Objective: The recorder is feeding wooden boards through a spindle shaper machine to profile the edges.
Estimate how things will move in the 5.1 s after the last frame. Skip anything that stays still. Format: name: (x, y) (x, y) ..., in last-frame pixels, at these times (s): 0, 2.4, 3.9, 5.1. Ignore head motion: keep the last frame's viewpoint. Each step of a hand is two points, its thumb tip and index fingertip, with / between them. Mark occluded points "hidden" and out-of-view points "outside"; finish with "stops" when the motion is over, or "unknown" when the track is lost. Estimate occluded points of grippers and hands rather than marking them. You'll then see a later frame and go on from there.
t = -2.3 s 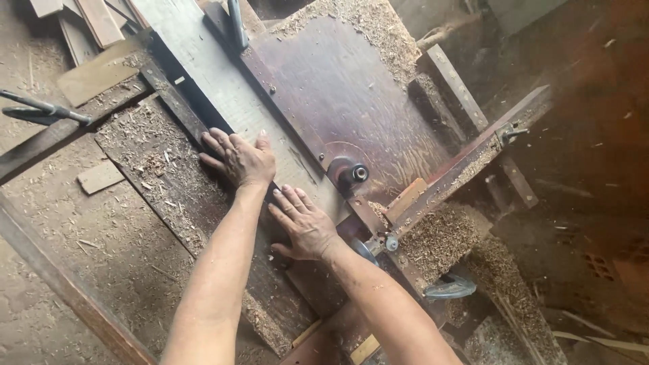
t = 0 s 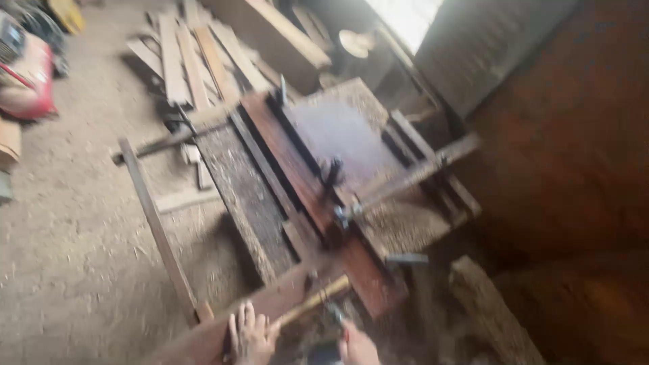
reddish wooden sliding sled: (259, 316) (286, 348) stops
red-handled toggle clamp: (335, 314) (369, 316) (369, 316) (358, 308)
right hand: (340, 341)/(339, 325) outside outside (377, 331)/(382, 351)

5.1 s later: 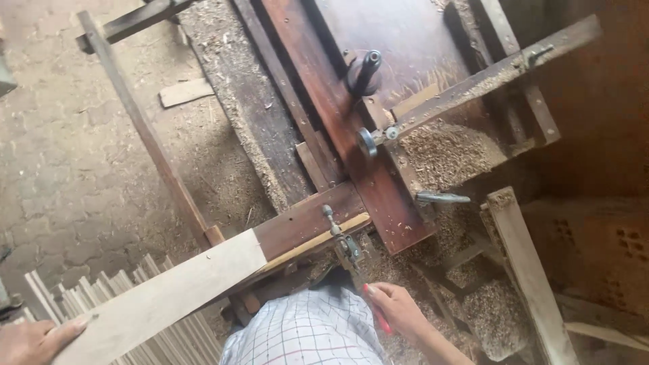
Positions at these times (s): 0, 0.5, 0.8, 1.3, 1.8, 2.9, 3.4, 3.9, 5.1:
pale wooden board: (137, 314) (242, 248) (249, 247) (244, 247) (245, 244) (208, 205) (191, 174) (194, 154) (192, 133)
reddish wooden sliding sled: (279, 238) (279, 238) (279, 238) (279, 238) (279, 238) (271, 208) (265, 180) (260, 171) (255, 154)
red-handled toggle clamp: (352, 259) (331, 257) (339, 251) (343, 258) (342, 254) (315, 214) (304, 185) (299, 176) (291, 158)
left hand: (85, 326)/(79, 332) (259, 226)/(243, 237) (280, 220)/(251, 230) (306, 209)/(287, 206) (303, 202)/(290, 202) (271, 219)/(267, 190) (259, 192)/(254, 163) (254, 184)/(244, 159) (247, 167)/(238, 139)
right hand: (368, 289)/(370, 309) (349, 306)/(346, 296) (352, 307)/(352, 290) (349, 299)/(352, 288) (345, 295)/(356, 275) (303, 173)/(305, 141) (289, 137)/(293, 106) (283, 127)/(286, 97) (278, 110)/(282, 84)

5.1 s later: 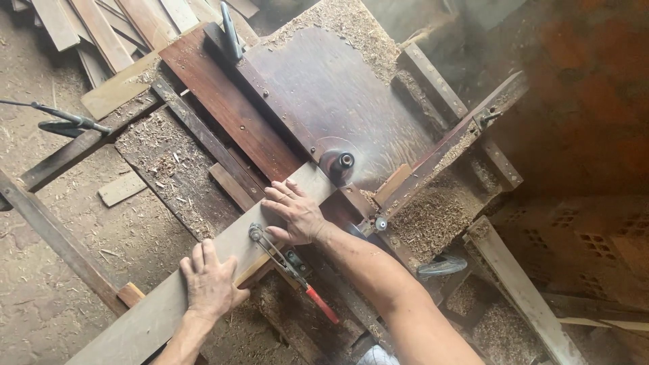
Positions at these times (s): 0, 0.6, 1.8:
pale wooden board: (180, 289) (176, 284) (110, 254)
reddish wooden sliding sled: (251, 274) (249, 271) (206, 227)
red-handled toggle clamp: (292, 269) (288, 263) (246, 217)
left hand: (248, 294)/(230, 267) (244, 290)/(228, 262) (205, 241)/(190, 203)
right hand: (269, 230)/(264, 200) (266, 226)/(261, 197) (261, 234)/(260, 234)

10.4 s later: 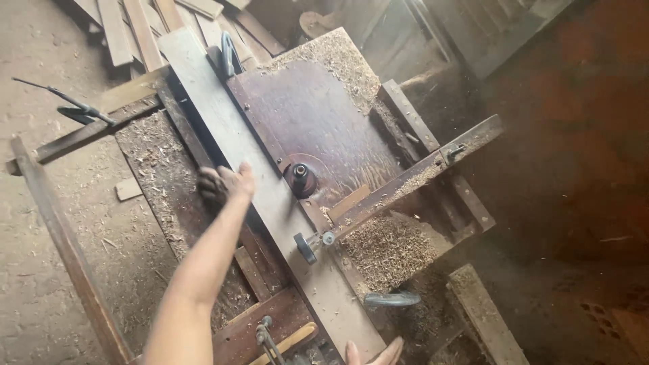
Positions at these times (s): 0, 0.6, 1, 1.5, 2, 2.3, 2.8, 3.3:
pale wooden board: (272, 198) (267, 189) (258, 176) (241, 153) (221, 124) (213, 110) (208, 95) (194, 90)
left hand: (249, 163)/(221, 168) (291, 234)/(262, 227) (279, 212)/(251, 207) (269, 192)/(243, 188) (258, 178)/(232, 175) (247, 159)/(222, 157) (234, 135)/(212, 136) (248, 151)/(217, 146)

